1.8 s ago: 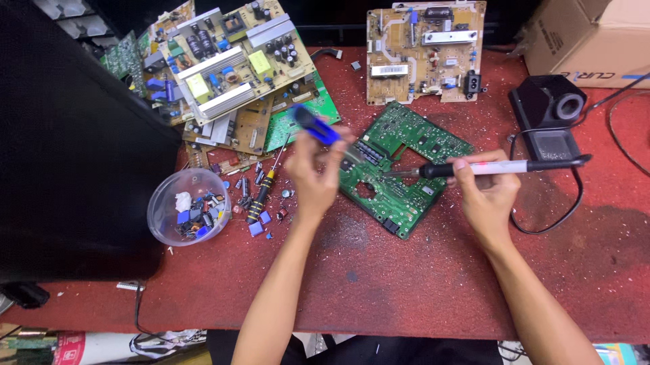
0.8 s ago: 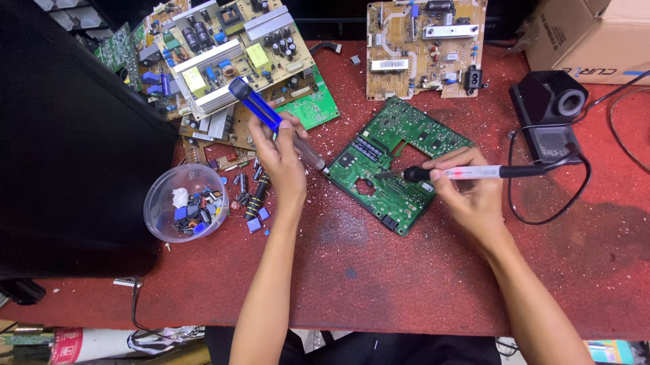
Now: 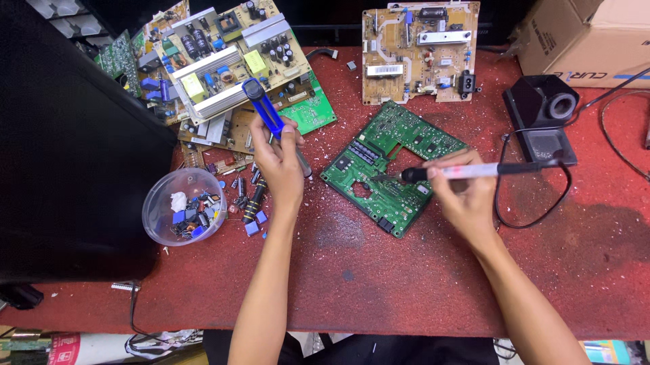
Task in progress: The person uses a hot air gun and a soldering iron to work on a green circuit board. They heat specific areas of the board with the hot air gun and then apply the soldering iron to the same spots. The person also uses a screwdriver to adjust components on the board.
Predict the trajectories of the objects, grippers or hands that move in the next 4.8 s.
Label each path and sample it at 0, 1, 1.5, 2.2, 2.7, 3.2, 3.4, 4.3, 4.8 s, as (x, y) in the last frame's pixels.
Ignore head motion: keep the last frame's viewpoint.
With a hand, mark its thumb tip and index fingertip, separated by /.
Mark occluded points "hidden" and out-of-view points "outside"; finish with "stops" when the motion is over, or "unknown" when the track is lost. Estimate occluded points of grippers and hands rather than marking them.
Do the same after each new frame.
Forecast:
blue and silver desoldering pump: (279, 131) (278, 132) (276, 144) (286, 140) (298, 128) (331, 138) (333, 140) (329, 138) (327, 137)
white and black soldering iron: (455, 172) (462, 163) (459, 171) (462, 167) (462, 169) (461, 169) (459, 173) (466, 163) (465, 164)
left hand: (285, 126)/(274, 108) (275, 124)/(281, 111) (244, 133)/(282, 131) (280, 126)/(265, 129) (312, 127)/(294, 99) (345, 147)/(333, 122) (348, 147)/(336, 123) (343, 144)/(330, 122) (341, 145)/(328, 121)
right hand: (427, 167)/(437, 169) (439, 164)/(446, 163) (430, 168)/(440, 166) (437, 165)/(446, 163) (437, 166)/(446, 165) (435, 166)/(443, 166) (433, 169)/(441, 169) (445, 160)/(449, 160) (440, 161)/(446, 161)

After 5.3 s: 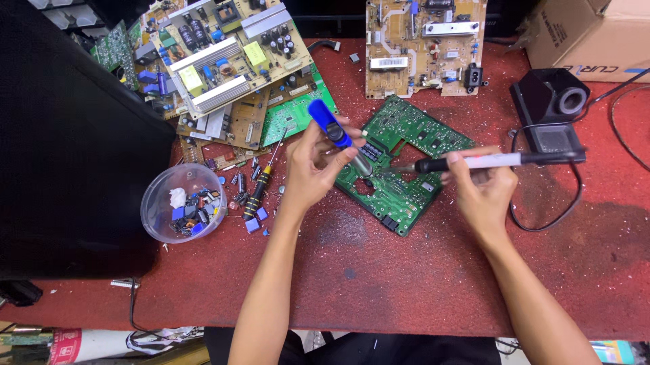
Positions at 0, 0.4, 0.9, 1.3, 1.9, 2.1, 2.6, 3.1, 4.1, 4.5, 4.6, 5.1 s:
blue and silver desoldering pump: (342, 140) (363, 151) (300, 125) (277, 143) (302, 143) (299, 143) (307, 130) (327, 135) (338, 140) (343, 142) (345, 143) (319, 132)
white and black soldering iron: (475, 161) (488, 160) (484, 163) (472, 164) (458, 163) (455, 157) (454, 164) (455, 168) (462, 164) (477, 151) (491, 148) (480, 154)
left hand: (358, 149)/(347, 123) (378, 166)/(374, 140) (319, 128)/(313, 114) (257, 142)/(290, 139) (301, 131)/(277, 126) (296, 130)/(272, 128) (320, 131)/(309, 98) (342, 141)/(323, 113) (351, 146)/(335, 120) (355, 149)/(340, 123) (360, 151)/(345, 124) (335, 135)/(324, 117)
right hand: (455, 154)/(460, 156) (466, 148)/(473, 153) (463, 152)/(469, 155) (450, 157)/(455, 158) (430, 169)/(458, 151) (430, 163)/(449, 153) (429, 166)/(441, 159) (429, 167)/(442, 161) (432, 166)/(441, 160) (457, 147)/(462, 144) (472, 141)/(475, 139) (461, 147)/(464, 145)

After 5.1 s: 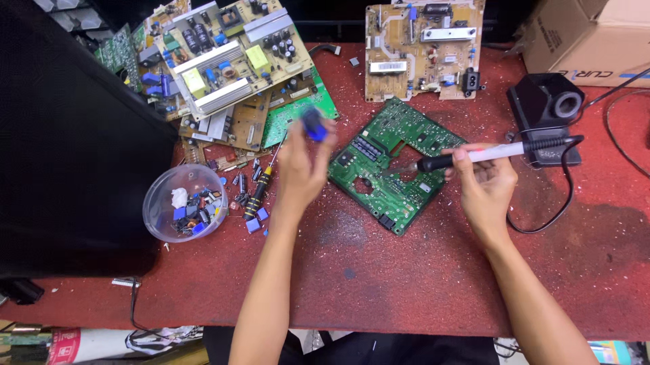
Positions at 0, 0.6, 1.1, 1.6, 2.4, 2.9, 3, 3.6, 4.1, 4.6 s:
blue and silver desoldering pump: (319, 133) (279, 143) (276, 145) (285, 142) (304, 127) (315, 128) (316, 129) (311, 128) stops
white and black soldering iron: (476, 155) (463, 161) (409, 126) (417, 124) (465, 155) stops
left hand: (335, 136)/(324, 119) (257, 133)/(292, 139) (264, 128)/(260, 122) (280, 131)/(265, 121) (316, 127)/(303, 107) (331, 134)/(318, 115) (330, 134)/(318, 115) (325, 133)/(313, 114) stops
right hand: (457, 149)/(461, 147) (438, 157)/(446, 156) (385, 147)/(396, 136) (388, 147)/(400, 124) (442, 156)/(449, 150) (448, 151)/(453, 148) (447, 152)/(452, 148) (451, 151)/(453, 151) (448, 152)/(453, 151) (447, 154)/(451, 154)

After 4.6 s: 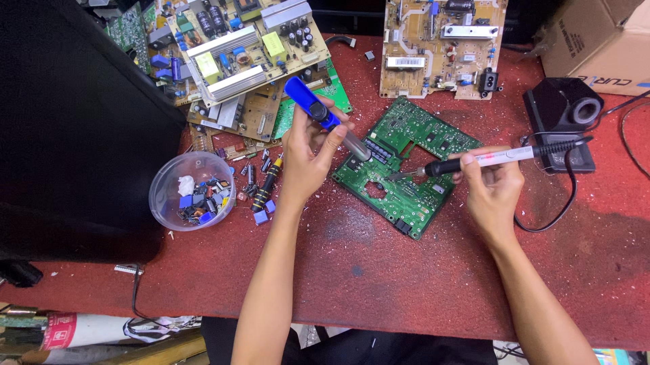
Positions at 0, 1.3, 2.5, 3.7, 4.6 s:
blue and silver desoldering pump: (330, 121) (305, 116) (319, 118) (352, 134) (350, 136)
white and black soldering iron: (485, 159) (437, 129) (485, 168) (517, 161) (512, 161)
left hand: (345, 126)/(333, 106) (319, 114)/(302, 95) (333, 118)/(318, 97) (364, 140)/(347, 111) (366, 141)/(350, 116)
right hand: (465, 155)/(469, 154) (406, 153)/(415, 140) (459, 169)/(463, 162) (494, 153)/(495, 152) (493, 153)/(496, 154)

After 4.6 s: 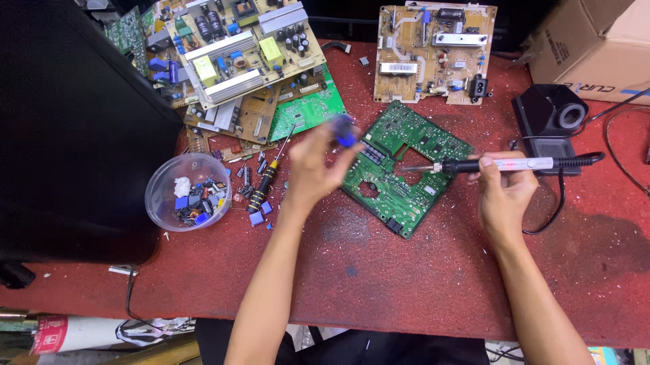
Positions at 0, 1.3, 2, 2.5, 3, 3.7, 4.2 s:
blue and silver desoldering pump: (346, 138) (337, 159) (350, 146) (325, 169) (243, 101) (192, 120) (268, 169)
white and black soldering iron: (502, 164) (609, 133) (616, 137) stops
yellow and black screwdriver: (269, 172) (269, 172) (269, 172) (269, 172) (259, 187) (248, 204) (510, 165)
left hand: (362, 143)/(347, 119) (347, 146)/(338, 132) (339, 147)/(335, 133) (322, 174)/(307, 166) (274, 116)/(266, 107) (235, 134)/(216, 121) (293, 167)/(287, 148)
right hand: (484, 157)/(487, 158) (618, 140)/(631, 136) unknown

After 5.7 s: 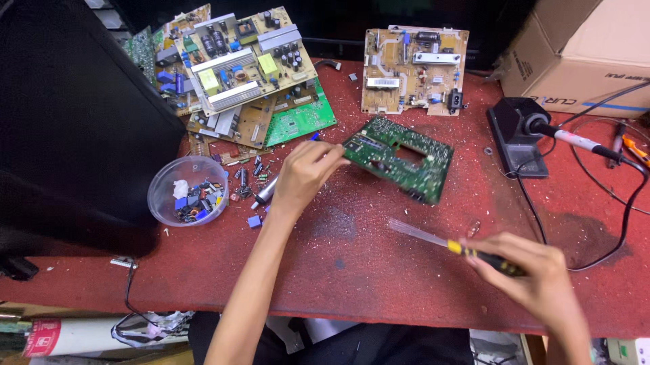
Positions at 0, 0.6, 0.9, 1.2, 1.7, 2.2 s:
green circuit board with cutouts: (399, 159) (422, 139) (418, 131) (416, 137) (414, 142) (411, 141)
yellow and black screwdriver: (465, 250) (451, 179) (452, 182) (443, 186) (448, 188) (451, 190)
left hand: (347, 162)/(342, 153) (370, 146)/(364, 141) (364, 148)/(355, 145) (362, 148)/(352, 147) (361, 153)/(353, 152) (360, 151)/(349, 152)
right hand: (469, 262)/(465, 246) (452, 188)/(455, 174) (456, 194)/(458, 179) (449, 198)/(451, 183) (450, 198)/(451, 184) (455, 201)/(458, 187)

